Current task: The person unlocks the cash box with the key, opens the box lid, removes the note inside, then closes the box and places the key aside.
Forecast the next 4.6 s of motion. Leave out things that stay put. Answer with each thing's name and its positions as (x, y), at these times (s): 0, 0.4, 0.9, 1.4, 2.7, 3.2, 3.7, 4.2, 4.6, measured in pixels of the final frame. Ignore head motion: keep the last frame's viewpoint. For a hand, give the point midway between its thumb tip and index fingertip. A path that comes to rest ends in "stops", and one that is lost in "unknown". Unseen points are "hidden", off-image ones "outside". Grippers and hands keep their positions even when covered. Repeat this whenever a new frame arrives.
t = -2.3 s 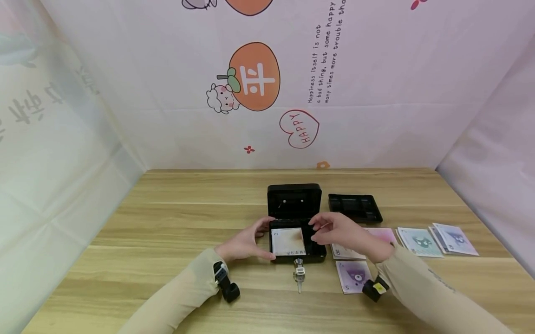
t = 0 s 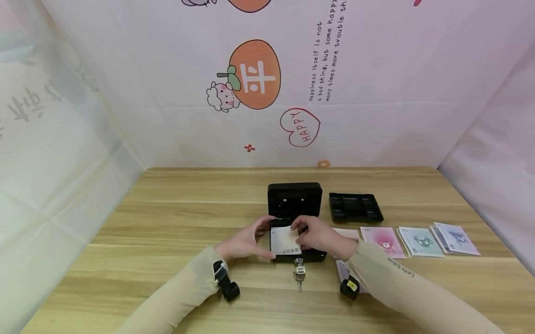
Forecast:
beige play banknote: (287, 240) (287, 238) (289, 233) (306, 229) (381, 260) (389, 268) (398, 277) (396, 278) (391, 283)
right hand: (299, 236) (300, 233) (305, 225) (323, 223) (397, 250) unknown

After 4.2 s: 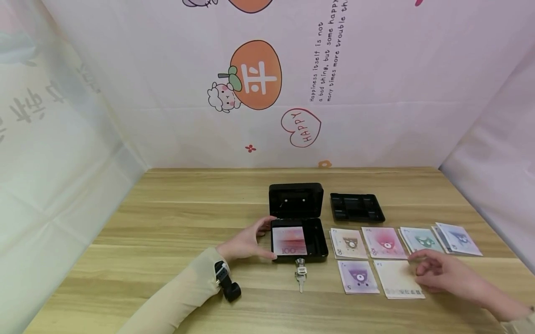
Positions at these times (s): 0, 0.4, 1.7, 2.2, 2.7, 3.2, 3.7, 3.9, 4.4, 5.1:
pink 100 play banknote: (289, 240) (289, 240) (289, 240) (289, 240) (289, 240) (289, 241) (289, 240) (291, 239) (293, 234) (317, 231)
right hand: (419, 270) (412, 251) (327, 226) (311, 227) (302, 239) (299, 240) (300, 237) (301, 238) (302, 231) (329, 227)

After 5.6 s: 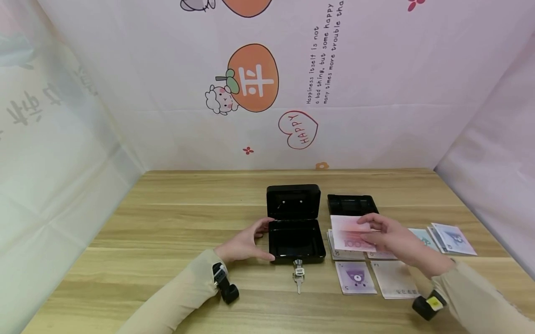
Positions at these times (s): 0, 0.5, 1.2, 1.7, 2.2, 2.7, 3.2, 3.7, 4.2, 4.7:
pink 100 play banknote: (354, 233) (390, 236) (436, 261) (440, 273) (446, 277) (445, 278) (439, 280) stops
right hand: (363, 230) (401, 234) (445, 258) (450, 271) (449, 275) (446, 275) (450, 265) (418, 234) (378, 211) (359, 210)

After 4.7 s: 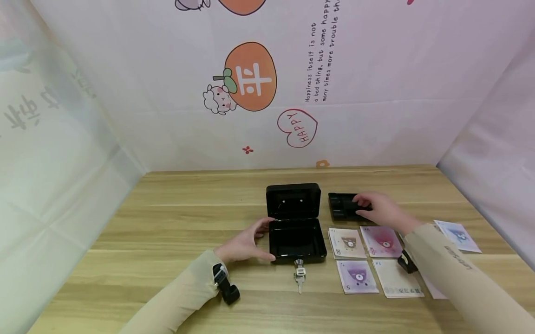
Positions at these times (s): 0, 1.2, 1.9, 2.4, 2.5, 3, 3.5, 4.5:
black plastic coin tray: (355, 207) (355, 206) (363, 208) (353, 220) (350, 222) (320, 226) (299, 235) (296, 239)
right hand: (360, 208) (357, 208) (369, 213) (360, 225) (356, 228) (325, 232) (303, 235) (297, 241)

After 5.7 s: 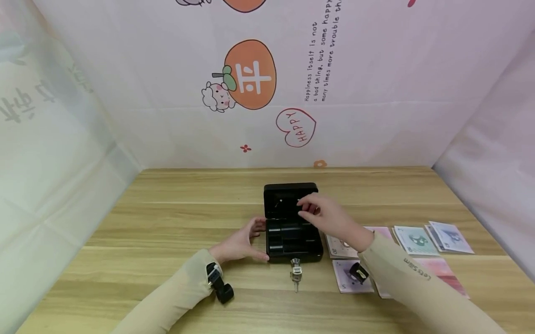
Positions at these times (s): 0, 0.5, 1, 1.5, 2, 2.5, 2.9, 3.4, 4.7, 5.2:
left hand: (273, 237) (265, 201) (271, 185) (273, 186) (277, 196) (273, 206) (275, 217) (277, 227) (281, 231) (290, 229)
right hand: (303, 211) (319, 182) (314, 183) (315, 185) (318, 190) (318, 203) (316, 220) (316, 234) (315, 242) (315, 249)

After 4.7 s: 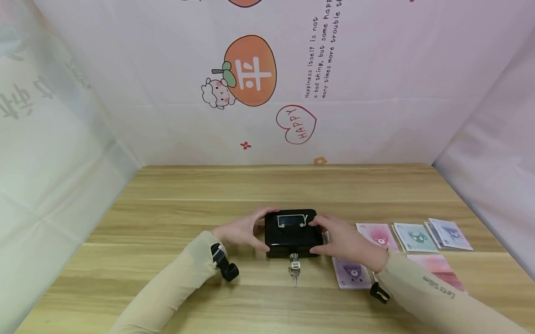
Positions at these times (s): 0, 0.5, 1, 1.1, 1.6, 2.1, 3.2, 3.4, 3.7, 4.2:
right hand: (315, 239) (315, 246) (304, 272) stops

